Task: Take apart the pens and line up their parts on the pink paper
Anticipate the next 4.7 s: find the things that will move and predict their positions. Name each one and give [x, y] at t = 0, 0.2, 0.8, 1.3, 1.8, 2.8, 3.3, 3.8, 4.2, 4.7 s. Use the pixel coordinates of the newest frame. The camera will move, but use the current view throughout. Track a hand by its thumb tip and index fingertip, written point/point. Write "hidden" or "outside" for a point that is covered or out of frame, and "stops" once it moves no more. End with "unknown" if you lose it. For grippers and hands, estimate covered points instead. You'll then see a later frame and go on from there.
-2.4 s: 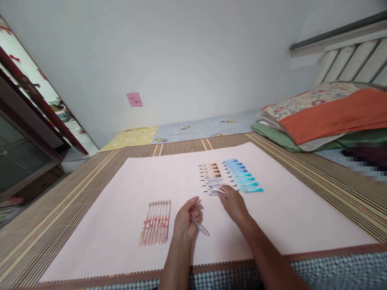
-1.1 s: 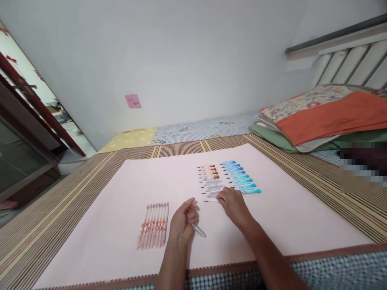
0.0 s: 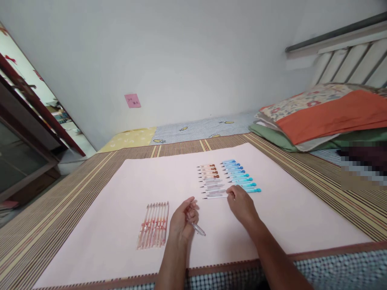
grey pen: [197, 227] [197, 227] [197, 228] [194, 222] [200, 217] [221, 199] stops
left hand: [192, 199]/[193, 198] [193, 199]/[193, 199] [192, 200]/[193, 199] [186, 197]/[187, 196] [179, 194]/[185, 194] [180, 196]/[184, 194] stops
right hand: [231, 194]/[227, 195] [228, 196]/[229, 198] [225, 195]/[227, 198] [211, 200]/[211, 204] [198, 220]/[197, 220] [227, 201]/[224, 200] stops

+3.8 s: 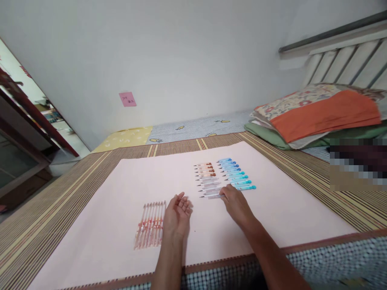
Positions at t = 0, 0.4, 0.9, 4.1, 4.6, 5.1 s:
grey pen: [218, 197] [218, 197] [216, 196] [210, 194] stops
left hand: [179, 196]/[182, 194] [179, 196]/[183, 194] [179, 196]/[182, 194] outside outside outside
right hand: [224, 196]/[221, 198] [224, 196]/[221, 198] [223, 196]/[220, 196] outside/[276, 289] outside/[275, 289] [275, 289]/[273, 285]

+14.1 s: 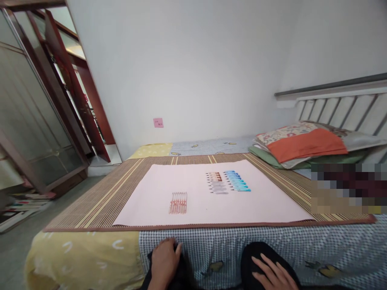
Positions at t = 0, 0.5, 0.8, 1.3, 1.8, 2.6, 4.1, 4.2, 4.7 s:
pink pen: [186, 203] [186, 203] [186, 203] [186, 203] [187, 205] [195, 188] [205, 183] stops
left hand: [179, 243]/[176, 248] [171, 231]/[172, 231] [167, 199]/[165, 200] [165, 176]/[165, 177] [165, 181]/[165, 182] [183, 181]/[183, 185] [197, 184]/[196, 185] [197, 184]/[196, 185] [195, 181]/[196, 190]

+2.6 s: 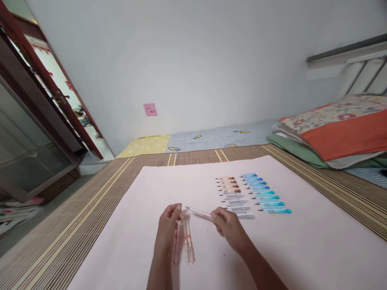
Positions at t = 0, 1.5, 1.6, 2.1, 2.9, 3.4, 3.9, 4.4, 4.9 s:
pink pen: [202, 213] [219, 208] [218, 209] [219, 210] [220, 209] [219, 210] [216, 210] [216, 216] [224, 209]
left hand: [182, 205]/[182, 207] [206, 211]/[204, 210] [206, 212]/[204, 210] [203, 208]/[204, 221] [204, 210]/[203, 206] [205, 212]/[202, 210] [203, 210]/[202, 213] [196, 204]/[199, 222] [194, 204]/[197, 219]
right hand: [211, 214]/[213, 222] [214, 207]/[210, 204] [216, 206]/[211, 205] [214, 207]/[212, 212] [214, 207]/[211, 209] [212, 208]/[210, 208] [216, 205]/[210, 209] [215, 215]/[214, 214] [223, 209]/[219, 204]

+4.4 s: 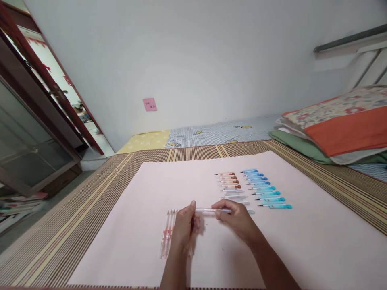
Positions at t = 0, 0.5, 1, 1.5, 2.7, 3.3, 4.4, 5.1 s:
pink pen: [215, 211] [223, 204] [235, 203] [237, 191] [242, 192] [241, 193] [218, 204] [212, 208]
white pen refill: hidden [205, 206] [208, 203] [205, 196] [223, 197] [219, 199] [206, 211] [219, 232]
left hand: [195, 200]/[198, 217] [193, 200]/[196, 214] [190, 199]/[193, 212] [193, 199]/[195, 211] [203, 207]/[205, 204] [195, 202]/[203, 205] [197, 203]/[201, 205] [204, 205]/[215, 223]
right hand: [214, 210]/[213, 209] [222, 204]/[218, 200] [226, 202]/[223, 198] [233, 196]/[229, 190] [235, 190]/[232, 190] [232, 192]/[229, 192] [213, 203]/[211, 204] [218, 200]/[215, 202]

